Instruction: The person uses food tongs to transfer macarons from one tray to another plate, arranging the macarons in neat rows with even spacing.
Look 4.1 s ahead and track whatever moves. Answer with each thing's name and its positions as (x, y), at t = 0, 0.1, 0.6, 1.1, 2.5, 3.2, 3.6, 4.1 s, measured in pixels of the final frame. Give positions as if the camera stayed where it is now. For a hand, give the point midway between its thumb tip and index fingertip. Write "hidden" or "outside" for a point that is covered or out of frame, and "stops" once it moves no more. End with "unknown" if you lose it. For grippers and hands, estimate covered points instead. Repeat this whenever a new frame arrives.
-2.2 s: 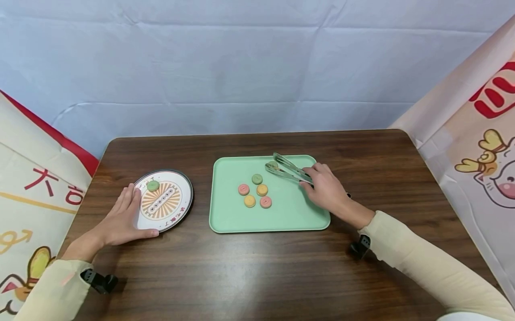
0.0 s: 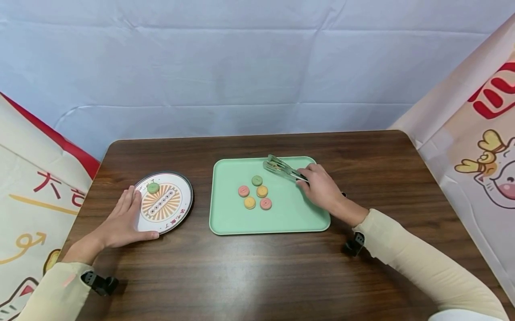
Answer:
metal food tongs: (291, 172) (291, 172) (291, 172) (290, 171) (280, 169) (271, 170) (267, 170) (260, 170)
green macaron: (274, 166) (274, 166) (274, 165) (273, 164) (262, 163) (252, 164) (247, 165) (240, 165)
right hand: (303, 177) (303, 177) (303, 176) (302, 176) (293, 174) (285, 175) (280, 174) (273, 174)

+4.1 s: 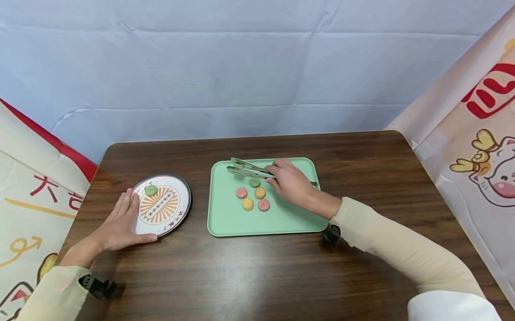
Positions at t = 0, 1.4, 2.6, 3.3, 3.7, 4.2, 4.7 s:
metal food tongs: (257, 171) (231, 173) (211, 178) (200, 182) (193, 184) (187, 186) (186, 187)
green macaron: (238, 167) (211, 171) (191, 177) (181, 181) (175, 183) (171, 186) (170, 187)
right hand: (271, 175) (246, 177) (226, 182) (216, 185) (209, 187) (204, 189) (203, 190)

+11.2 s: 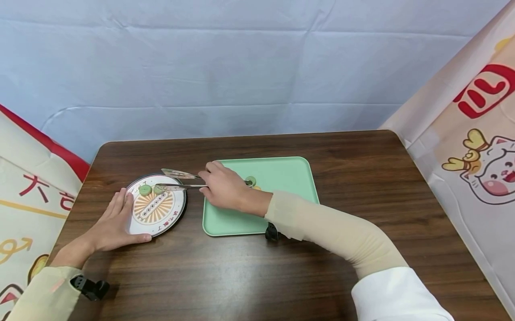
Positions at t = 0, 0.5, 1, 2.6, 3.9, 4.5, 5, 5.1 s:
metal food tongs: (191, 180) (198, 178) (207, 179) (248, 177) (268, 191) (276, 198) (280, 202) (280, 202)
right hand: (207, 182) (213, 181) (222, 181) (261, 180) (281, 194) (289, 202) (293, 204) (294, 204)

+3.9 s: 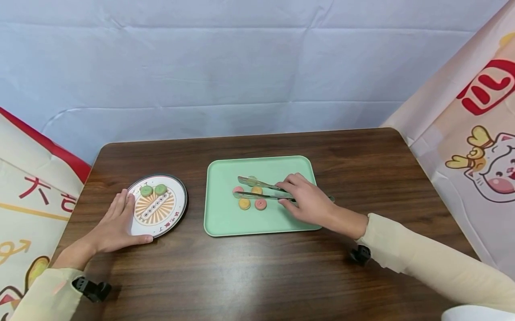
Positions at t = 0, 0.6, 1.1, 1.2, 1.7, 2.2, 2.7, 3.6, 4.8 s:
metal food tongs: (270, 191) (278, 198) (282, 202) (282, 202) (282, 203) (281, 204) (281, 204) (282, 203) (278, 193)
pink macaron: (261, 204) (261, 204) (261, 204) (261, 204) (261, 204) (261, 204) (260, 203) (259, 201) (255, 191)
right hand: (283, 194) (290, 201) (295, 203) (295, 204) (295, 205) (294, 206) (294, 206) (295, 205) (292, 196)

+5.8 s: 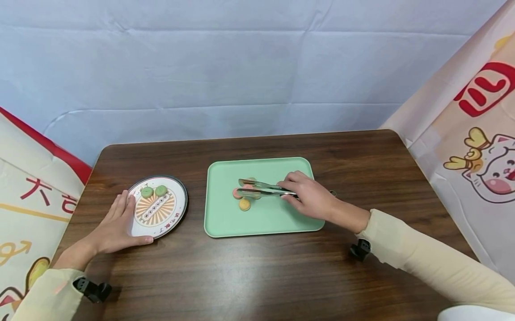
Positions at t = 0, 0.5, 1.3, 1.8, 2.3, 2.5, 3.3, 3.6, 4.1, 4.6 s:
metal food tongs: (271, 190) (265, 190) (259, 188) (253, 186) (250, 185) (249, 184) (240, 184) (238, 183) (232, 183) (226, 184)
pink macaron: (249, 188) (243, 188) (235, 187) (230, 186) (227, 184) (225, 184) (218, 182) (216, 181) (209, 182) (204, 183)
right hand: (284, 193) (279, 193) (272, 190) (267, 189) (264, 188) (262, 188) (254, 186) (252, 186) (246, 185) (241, 185)

